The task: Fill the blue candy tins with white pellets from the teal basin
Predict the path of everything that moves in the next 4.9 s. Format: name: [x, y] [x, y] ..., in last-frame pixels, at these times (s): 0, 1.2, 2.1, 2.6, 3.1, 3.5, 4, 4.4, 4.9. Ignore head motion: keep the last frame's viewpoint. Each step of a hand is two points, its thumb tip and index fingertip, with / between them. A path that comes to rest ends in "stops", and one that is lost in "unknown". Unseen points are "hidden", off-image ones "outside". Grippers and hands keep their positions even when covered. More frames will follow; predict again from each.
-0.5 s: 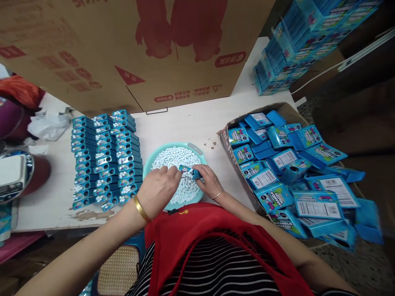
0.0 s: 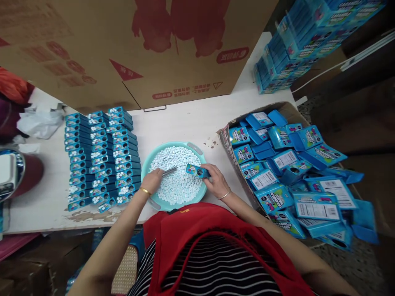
narrow metal scoop: [169, 171] [183, 177] [180, 178] [187, 175] [195, 178] [147, 113] [134, 108] [157, 172] [179, 172]
blue candy tin: [197, 171] [192, 174] [203, 166] [188, 172] [192, 171] [149, 117] [134, 112] stops
blue candy tin: [238, 136] [238, 136] [238, 136] [238, 136] [238, 136] [234, 136] [238, 134] [244, 131] [207, 168]
left hand: [163, 177]/[165, 176] [170, 182]/[172, 184] [171, 182]/[176, 177] [172, 182]/[177, 185] [181, 177]/[189, 165] [143, 120]/[144, 114] [134, 114]/[132, 107] [151, 176]/[154, 175] [177, 174]/[179, 170]
right hand: [205, 177]/[199, 168] [200, 180]/[193, 171] [208, 173]/[206, 164] [197, 179]/[189, 169] [194, 178]/[191, 166] [237, 136]/[244, 139] unknown

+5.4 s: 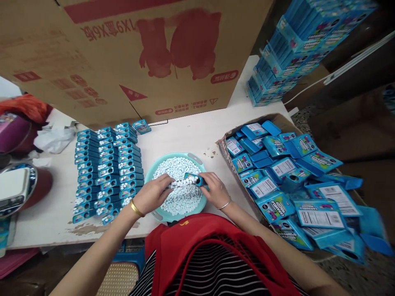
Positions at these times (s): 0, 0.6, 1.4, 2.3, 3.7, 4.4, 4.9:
narrow metal scoop: [180, 183] [173, 178] [176, 186] [174, 183] [165, 196] [176, 189] [181, 183]
blue candy tin: [194, 179] [194, 180] [196, 177] [201, 174] [199, 187] [195, 179] [189, 182]
left hand: [172, 189]/[176, 184] [162, 185]/[165, 183] [168, 192]/[172, 188] [172, 186]/[175, 184] [159, 199]/[161, 198] [169, 196]/[172, 190] [169, 190]/[174, 191]
right hand: [202, 185]/[196, 176] [201, 185]/[195, 177] [202, 183]/[198, 174] [204, 180]/[203, 171] [201, 194]/[200, 181] [201, 184]/[198, 175] [196, 188]/[190, 178]

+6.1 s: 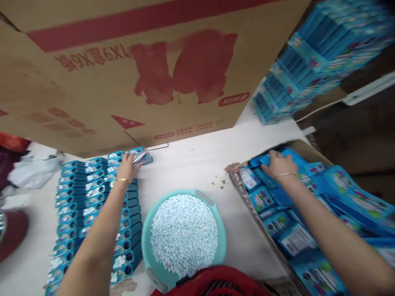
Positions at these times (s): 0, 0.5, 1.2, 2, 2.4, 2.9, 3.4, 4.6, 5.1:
narrow metal scoop: [141, 156] [172, 227] [195, 238] [203, 255] [193, 233] [199, 255] [215, 270] [205, 258] [186, 240]
blue candy tin: [272, 160] [265, 216] [238, 238] [218, 246] [231, 234] [227, 238] [214, 243] [218, 239] [220, 237]
left hand: [141, 163]/[136, 156] [163, 238]/[167, 235] [187, 249]/[188, 239] [188, 271]/[190, 263] [192, 239]/[194, 234] [190, 270]/[191, 255] [201, 285]/[203, 285] [195, 272]/[196, 260] [175, 256]/[176, 246]
right hand: [257, 162]/[267, 157] [277, 225]/[272, 208] [245, 252]/[244, 234] [227, 253]/[218, 241] [238, 246]/[236, 232] [239, 248]/[232, 236] [227, 251]/[218, 240] [232, 248]/[223, 238] [233, 247]/[225, 236]

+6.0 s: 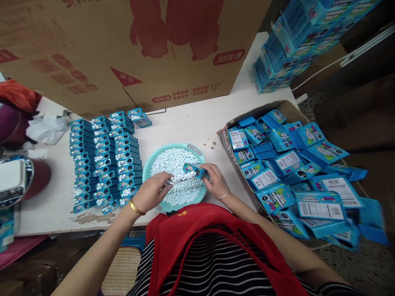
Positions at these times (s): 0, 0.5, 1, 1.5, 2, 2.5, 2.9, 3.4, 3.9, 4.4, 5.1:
narrow metal scoop: [180, 178] [179, 176] [165, 131] [139, 116] [164, 176] [178, 171] [182, 175] [183, 178] [168, 166] [180, 177] [186, 182]
blue candy tin: [195, 171] [189, 173] [172, 134] [142, 121] [142, 124] stops
blue candy tin: [238, 139] [238, 139] [235, 131] [231, 135] [230, 150] [214, 194] [211, 177] [193, 181] [199, 179] [203, 180] [190, 180]
left hand: [172, 185]/[174, 180] [169, 183]/[171, 179] [165, 140]/[162, 136] [140, 121]/[135, 118] [160, 180]/[161, 178] [178, 175]/[180, 172] [176, 180]/[177, 176] [172, 184]/[174, 183] [160, 172]/[165, 170] [180, 180]/[182, 175] [175, 188]/[180, 187]
right hand: [205, 177]/[198, 168] [198, 179]/[193, 170] [230, 134]/[237, 126] [227, 138]/[233, 130] [239, 147]/[243, 141] [224, 188]/[206, 186] [205, 191]/[212, 166] [191, 188]/[192, 171] [193, 189]/[202, 167] [196, 190]/[205, 168] [189, 187]/[190, 170]

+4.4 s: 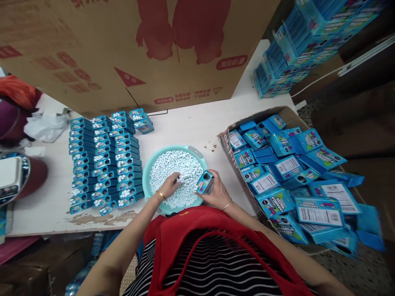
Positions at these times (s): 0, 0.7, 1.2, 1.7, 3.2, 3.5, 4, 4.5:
narrow metal scoop: [180, 179] [188, 184] [177, 177] [180, 181] [184, 185] [183, 186] [183, 176] [173, 132]
blue candy tin: [204, 183] [191, 183] [201, 182] [200, 183] [204, 183] [196, 182] [191, 182] [173, 138]
left hand: [180, 182]/[182, 177] [176, 190]/[181, 189] [172, 183]/[178, 179] [174, 188]/[175, 182] [177, 190]/[178, 183] [173, 192]/[178, 186] [177, 185]/[174, 184] [169, 143]/[165, 139]
right hand: [197, 192]/[207, 171] [190, 189]/[191, 172] [193, 192]/[203, 170] [195, 191]/[203, 171] [198, 190]/[207, 170] [195, 189]/[196, 170] [188, 188]/[194, 168] [199, 148]/[209, 130]

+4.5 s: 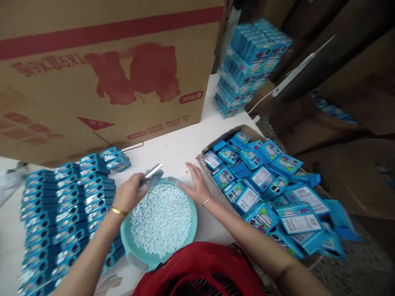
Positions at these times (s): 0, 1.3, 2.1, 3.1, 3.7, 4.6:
narrow metal scoop: [152, 172] [164, 242] [176, 226] [162, 215] [177, 228] [157, 213]
blue candy tin: [153, 178] [128, 170] stops
blue candy tin: [228, 155] [208, 194] [200, 204] stops
left hand: [149, 184]/[145, 180] [157, 250]/[160, 246] [167, 241]/[169, 231] [159, 222]/[162, 219] [168, 238]/[171, 229] [150, 221]/[155, 217]
right hand: [180, 184]/[187, 164] [213, 188]/[208, 184] [207, 201]/[208, 201] [205, 201]/[208, 201] [203, 204]/[206, 204] [204, 202]/[204, 201]

